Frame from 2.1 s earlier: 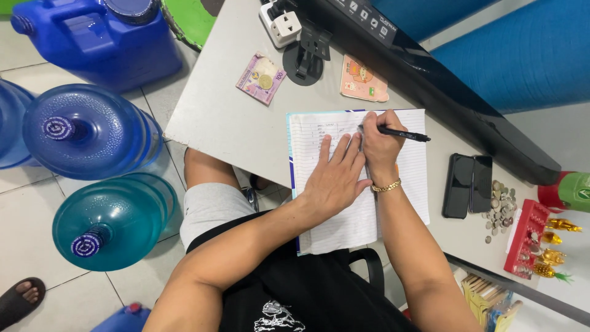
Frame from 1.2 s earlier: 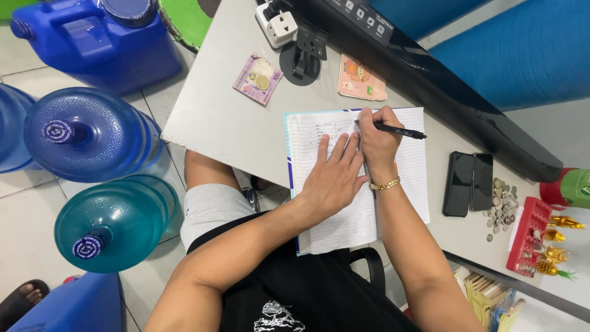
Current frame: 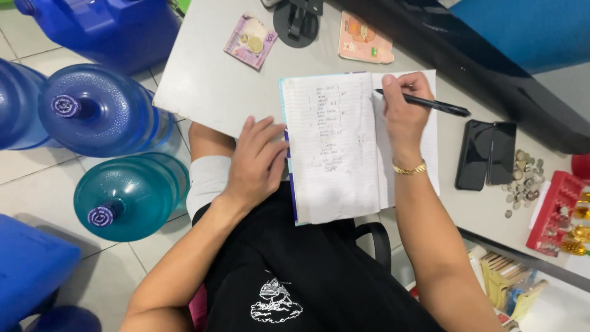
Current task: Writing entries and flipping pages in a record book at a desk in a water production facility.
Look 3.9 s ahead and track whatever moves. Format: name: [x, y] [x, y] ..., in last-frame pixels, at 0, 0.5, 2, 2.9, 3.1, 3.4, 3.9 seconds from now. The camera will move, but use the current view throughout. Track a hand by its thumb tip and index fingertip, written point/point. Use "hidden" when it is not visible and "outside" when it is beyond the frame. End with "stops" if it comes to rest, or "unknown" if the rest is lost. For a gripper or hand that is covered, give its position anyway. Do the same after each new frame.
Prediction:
black pen: [424, 102] [449, 187] [379, 180] [383, 180] [383, 181] [384, 180] [396, 177]
left hand: [285, 150]/[287, 146] [305, 195]/[294, 172] [342, 197]/[343, 177] [343, 196]/[344, 177] [343, 195]/[344, 176] [342, 195]/[344, 177] [317, 195]/[320, 182]
right hand: [387, 74]/[392, 88] [431, 171]/[434, 157] [359, 159]/[365, 179] [363, 159]/[370, 180] [364, 159]/[370, 180] [365, 159]/[371, 180] [374, 153]/[376, 164]

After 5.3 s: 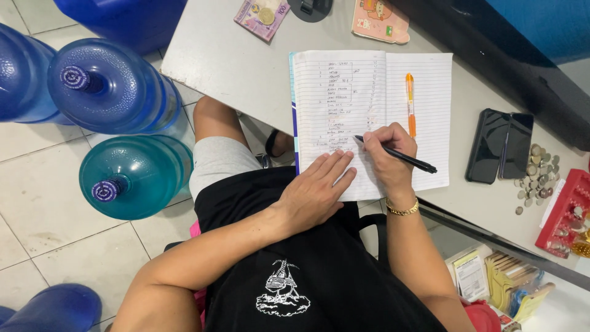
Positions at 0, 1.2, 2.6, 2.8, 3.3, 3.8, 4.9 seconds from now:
left hand: [338, 203]/[355, 171] [332, 196]/[349, 173] stops
right hand: [365, 132]/[371, 144] [369, 136]/[374, 158] [370, 133]/[376, 154] [371, 133]/[375, 156] [369, 134]/[373, 157] [370, 133]/[375, 156] [371, 127]/[380, 141]

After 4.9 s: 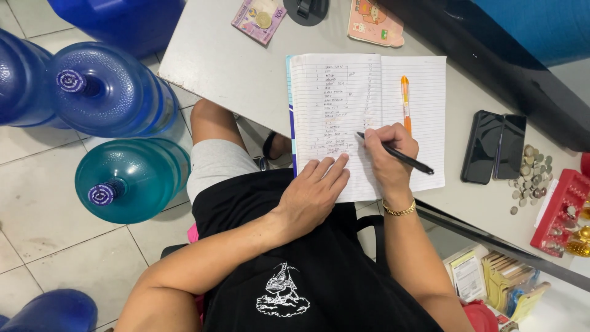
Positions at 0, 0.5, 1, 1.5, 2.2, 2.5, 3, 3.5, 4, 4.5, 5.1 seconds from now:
black pen: [396, 154] [395, 148] [394, 149] [394, 146] [394, 144] [395, 143] [394, 143] [394, 141] [394, 141] [395, 141] [350, 181]
left hand: [328, 195]/[347, 173] [328, 199]/[347, 173] [328, 198]/[347, 172] [327, 200]/[347, 173] [328, 202]/[347, 172] [328, 202]/[348, 172] [328, 200]/[348, 172] [328, 201]/[348, 172] [327, 201]/[348, 173] [329, 202]/[349, 172] [305, 174]/[305, 165]
right hand: [368, 129]/[376, 143] [368, 128]/[373, 149] [368, 129]/[372, 148] [366, 126]/[370, 146] [366, 124]/[368, 143] [366, 121]/[370, 140] [366, 118]/[368, 137] [366, 118]/[368, 136] [367, 117]/[370, 135] [367, 116]/[369, 134] [326, 201]/[348, 156]

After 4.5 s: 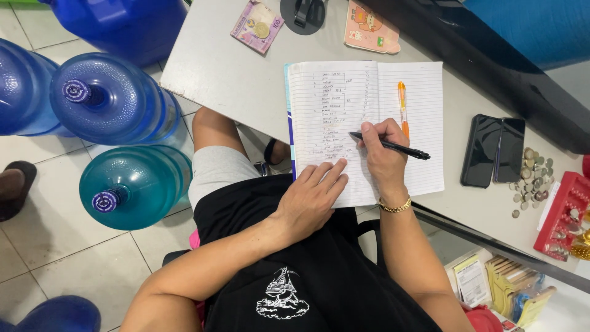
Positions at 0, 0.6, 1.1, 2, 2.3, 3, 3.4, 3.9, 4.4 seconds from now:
black pen: [392, 146] [348, 186] [348, 183] [355, 193] [358, 197] [428, 91] [371, 94] [362, 93] [355, 96]
left hand: [327, 206]/[346, 177] [302, 180]/[303, 171] [296, 182]/[296, 173] [298, 179]/[299, 172] [298, 154]/[300, 145] [323, 143]/[320, 123] [313, 130]/[308, 121] [314, 125]/[315, 104] [308, 124]/[312, 106]
right hand: [364, 122]/[366, 139] [324, 206]/[346, 161] [333, 193]/[351, 182] [503, 196]/[435, 156] [337, 231]/[336, 174] [412, 68]/[399, 65] [334, 72]/[345, 74] [326, 76]/[337, 89] [328, 79]/[334, 96]

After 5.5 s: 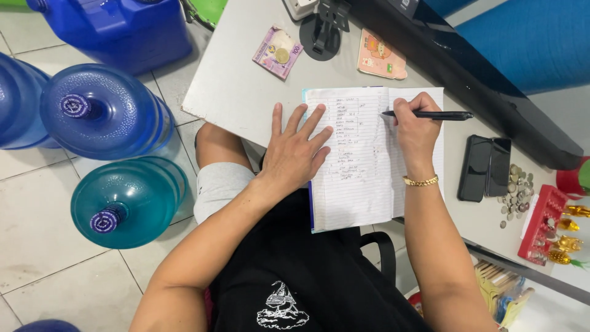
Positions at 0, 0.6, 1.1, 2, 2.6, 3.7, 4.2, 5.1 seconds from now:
black pen: [428, 115] [394, 125] [371, 125] [376, 130] [374, 136] [373, 145] [372, 149] [372, 157]
left hand: [327, 148]/[329, 130] [328, 148]/[330, 131] [326, 150]/[325, 136] [326, 151]/[325, 137] [325, 154]/[324, 147] [324, 156]/[324, 148] [323, 159]/[327, 156] [327, 162]/[325, 156]
right hand: [398, 102]/[403, 117] [366, 108]/[370, 122] [346, 109]/[352, 126] [348, 119]/[356, 135] [347, 123]/[355, 139] [345, 133]/[354, 150] [346, 137]/[355, 153] [345, 143]/[356, 161]

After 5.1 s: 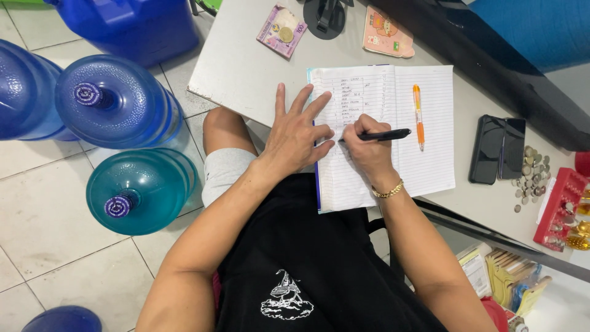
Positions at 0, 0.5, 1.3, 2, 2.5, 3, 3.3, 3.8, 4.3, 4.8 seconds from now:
black pen: [377, 136] [393, 138] [407, 117] hidden hidden hidden hidden hidden hidden hidden
blue record book: [382, 136] [382, 136] [386, 135] [440, 139] [436, 137] [436, 137] [436, 137] [402, 138] [386, 136] [387, 140]
left hand: [331, 142]/[329, 136] [332, 141]/[329, 136] [327, 181]/[318, 175] [472, 224]/[472, 187] [297, 43]/[288, 36] [389, 70]/[386, 34] [466, 71]/[446, 51] [352, 23]/[375, 20] [369, 99]/[351, 51] [456, 51]/[418, 50]
right hand: [350, 124]/[361, 141] [359, 131]/[368, 145] [411, 128]/[434, 114] [525, 93]/[501, 99] [501, 125]/[498, 116] [489, 159]/[481, 155] [492, 193]/[491, 189] [437, 191]/[436, 175] [437, 148]/[446, 144] [476, 156]/[477, 143]

